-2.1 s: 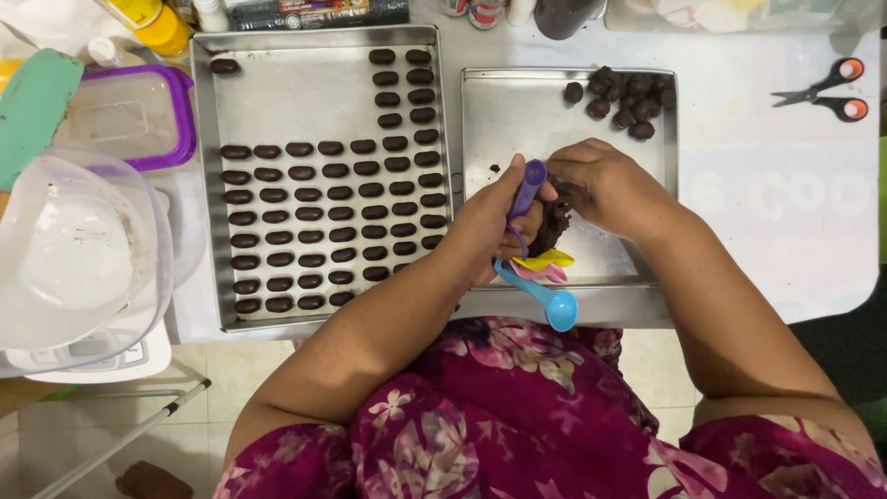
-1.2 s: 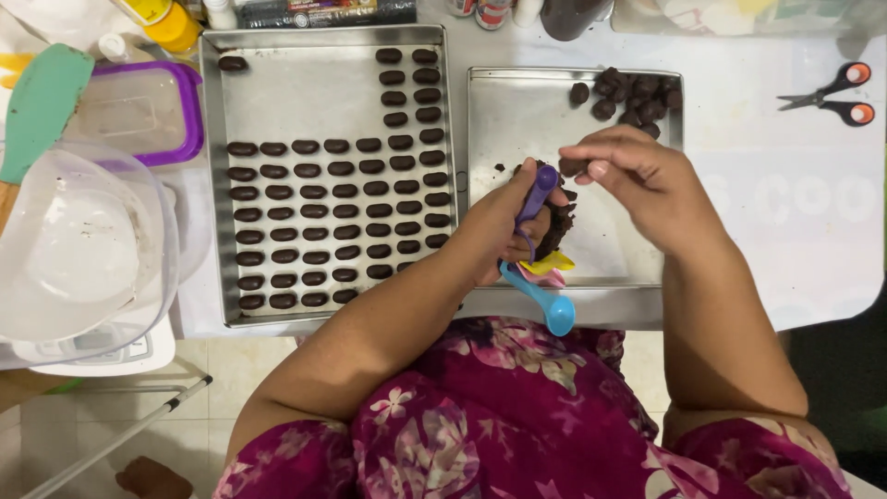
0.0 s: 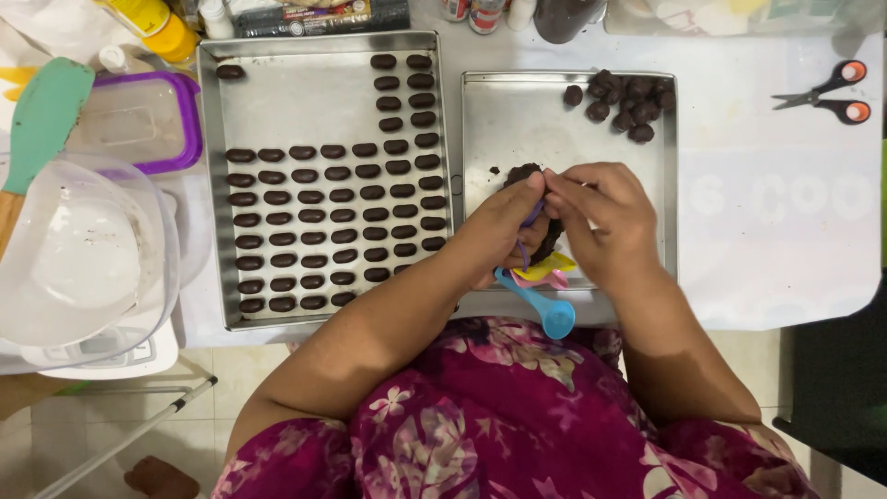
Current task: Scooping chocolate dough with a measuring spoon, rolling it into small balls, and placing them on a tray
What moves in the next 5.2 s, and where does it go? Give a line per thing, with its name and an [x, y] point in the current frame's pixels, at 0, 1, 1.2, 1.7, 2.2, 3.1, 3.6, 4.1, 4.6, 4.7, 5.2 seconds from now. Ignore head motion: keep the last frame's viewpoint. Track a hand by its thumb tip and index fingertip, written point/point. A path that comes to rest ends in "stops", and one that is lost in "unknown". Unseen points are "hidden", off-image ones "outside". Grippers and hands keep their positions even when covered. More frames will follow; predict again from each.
small chocolate dough ball: hidden hidden [549, 186] [550, 187] [545, 185] [620, 93] [605, 95] [591, 97] stops
small chocolate dough ball: hidden hidden hidden hidden hidden hidden hidden hidden [578, 165] [571, 178] [545, 189]
left hand: [535, 174]/[552, 205] [529, 173]/[548, 201] [531, 173]/[557, 209] [524, 165]/[549, 211] [515, 158]/[549, 205] [516, 160]/[566, 201] [508, 155]/[549, 197] [508, 158]/[549, 197] [518, 165]/[555, 203] [523, 165]/[556, 204] [526, 165]/[536, 210]
right hand: [549, 190]/[548, 178] [535, 184]/[543, 173] [572, 169]/[571, 161] [540, 205]/[557, 164] [533, 193]/[541, 165] [632, 97]/[616, 79] [589, 123]/[575, 117] [556, 191]/[554, 181] [578, 197]/[578, 143] [573, 208]/[569, 159] [535, 201]/[533, 174]

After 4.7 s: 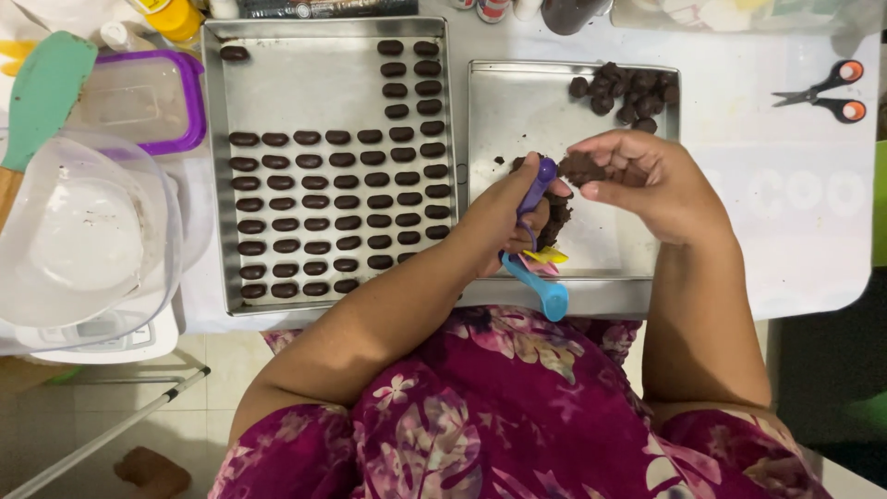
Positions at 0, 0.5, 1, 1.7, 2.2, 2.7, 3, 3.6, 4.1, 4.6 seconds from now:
small chocolate dough ball: [579, 168] [554, 177] [550, 169] stops
small chocolate dough ball: hidden hidden [598, 156] [580, 179] stops
left hand: [532, 153]/[563, 193] [535, 153]/[543, 198] [538, 157]/[561, 191] [515, 147]/[570, 192] [525, 149]/[556, 193] [533, 146]/[539, 205] [542, 160]/[551, 197] [527, 150]/[564, 188] [529, 151]/[564, 190] [540, 158]/[548, 197]
right hand: [580, 197]/[578, 149] [544, 189]/[544, 162] [597, 159]/[595, 135] [591, 162]/[574, 150] [550, 178]/[539, 174] [580, 152]/[568, 141] [548, 168]/[561, 159] [591, 188]/[597, 170] [603, 185]/[583, 176] [546, 175]/[544, 157]

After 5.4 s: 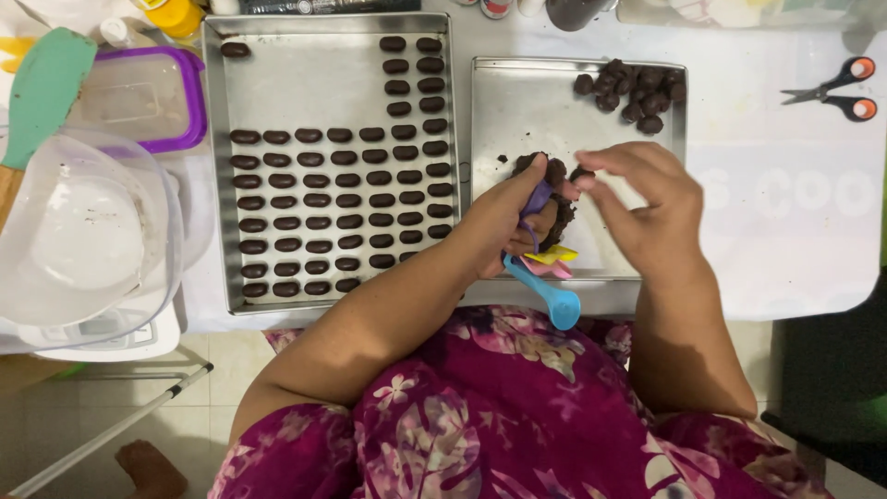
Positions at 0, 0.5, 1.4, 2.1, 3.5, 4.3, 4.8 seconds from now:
small chocolate dough ball: [556, 172] [556, 171] hidden [556, 166] [540, 80] stops
small chocolate dough ball: [582, 176] [582, 176] [582, 176] [582, 176] [582, 176] [587, 178] [575, 147]
left hand: [542, 149]/[562, 203] [541, 156]/[572, 194] [532, 157]/[543, 211] [534, 157]/[546, 207] [534, 152]/[571, 190] stops
right hand: [571, 177]/[576, 159] [586, 155]/[575, 146] [546, 171]/[551, 166] [547, 170]/[547, 150] [548, 85]/[540, 75] [580, 170]/[576, 164] [576, 154]/[573, 137]

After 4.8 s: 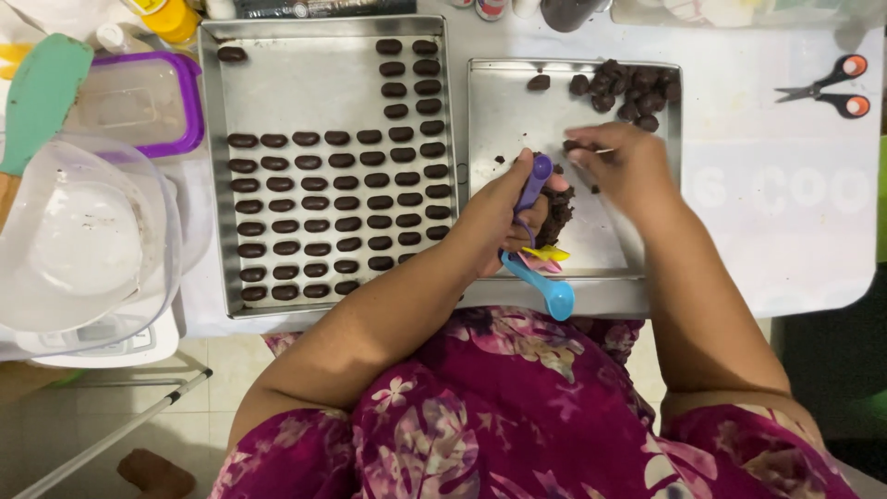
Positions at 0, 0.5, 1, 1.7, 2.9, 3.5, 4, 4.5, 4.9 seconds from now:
small chocolate dough ball: [572, 147] [559, 172] [545, 167] [550, 164] [557, 176] [555, 173] [551, 168] [564, 117] [573, 86]
left hand: [526, 150]/[563, 187] [532, 150]/[553, 197] [536, 141]/[529, 208] [525, 148]/[561, 188] [539, 157]/[568, 203] [533, 149]/[567, 199] [526, 147]/[556, 202] [530, 153]/[565, 203] [528, 148]/[561, 196]
right hand: [573, 154]/[570, 138] [566, 182]/[558, 146] [564, 169]/[554, 156] [575, 173]/[576, 143] [569, 176]/[567, 157] [578, 170]/[584, 142] [546, 165]/[545, 155] [558, 168]/[546, 158] [583, 81]/[572, 69]

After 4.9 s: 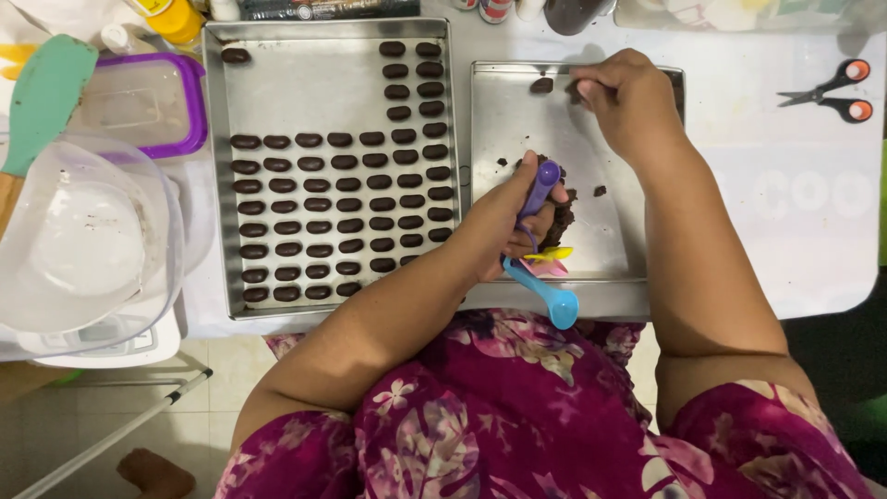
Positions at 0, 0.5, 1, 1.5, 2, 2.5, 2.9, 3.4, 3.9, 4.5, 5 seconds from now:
small chocolate dough ball: [575, 89] [557, 77] stops
small chocolate dough ball: hidden hidden hidden [591, 167] [559, 174] stops
left hand: [530, 151]/[563, 199] [528, 151]/[561, 197] [532, 153]/[561, 198] [533, 156]/[564, 201] [538, 161]/[550, 201] [548, 169]/[564, 196] [545, 169]/[564, 194] [536, 155]/[574, 200] [539, 160]/[571, 211] [528, 147]/[560, 196] [543, 159]/[556, 200]
right hand: [584, 84]/[573, 72] [570, 235]/[559, 171] [570, 193]/[560, 190] [598, 164]/[595, 138] [560, 187]/[558, 137] [557, 189]/[557, 167] [563, 176]/[558, 171] [585, 194]/[577, 185] [563, 175]/[559, 165] [593, 158]/[585, 150] [566, 170]/[561, 164]

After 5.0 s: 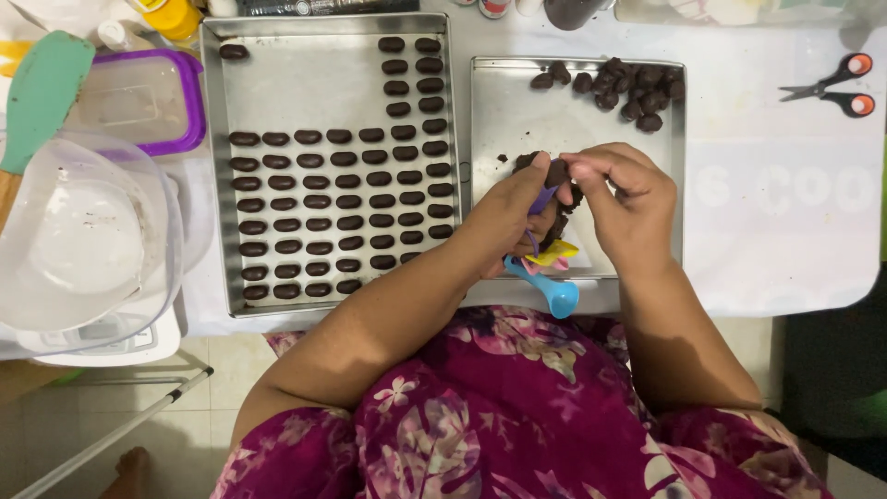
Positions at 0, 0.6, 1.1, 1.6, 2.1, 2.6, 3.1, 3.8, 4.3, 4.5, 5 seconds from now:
small chocolate dough ball: [557, 172] [554, 167] [557, 167] [558, 166] [562, 165] [585, 84] [566, 95] stops
small chocolate dough piece: hidden hidden hidden hidden hidden hidden hidden hidden [578, 172] [597, 159] [565, 178]
left hand: [544, 153]/[557, 195] [537, 150]/[548, 192] [533, 149]/[551, 195] [529, 147]/[547, 201] [533, 152]/[546, 211] [534, 148]/[579, 189] [526, 145]/[574, 186] [525, 147]/[572, 185] [527, 149]/[571, 187] [541, 153]/[577, 195] [550, 161]/[550, 207]
right hand: [567, 165]/[562, 158] [581, 158]/[570, 144] [543, 178]/[564, 142] [543, 174]/[553, 151] [557, 170]/[555, 147] [598, 93]/[594, 73] [600, 157]/[588, 142] [579, 194]/[568, 183] [588, 173]/[583, 162] [601, 181]/[592, 145] [566, 193]/[559, 166]

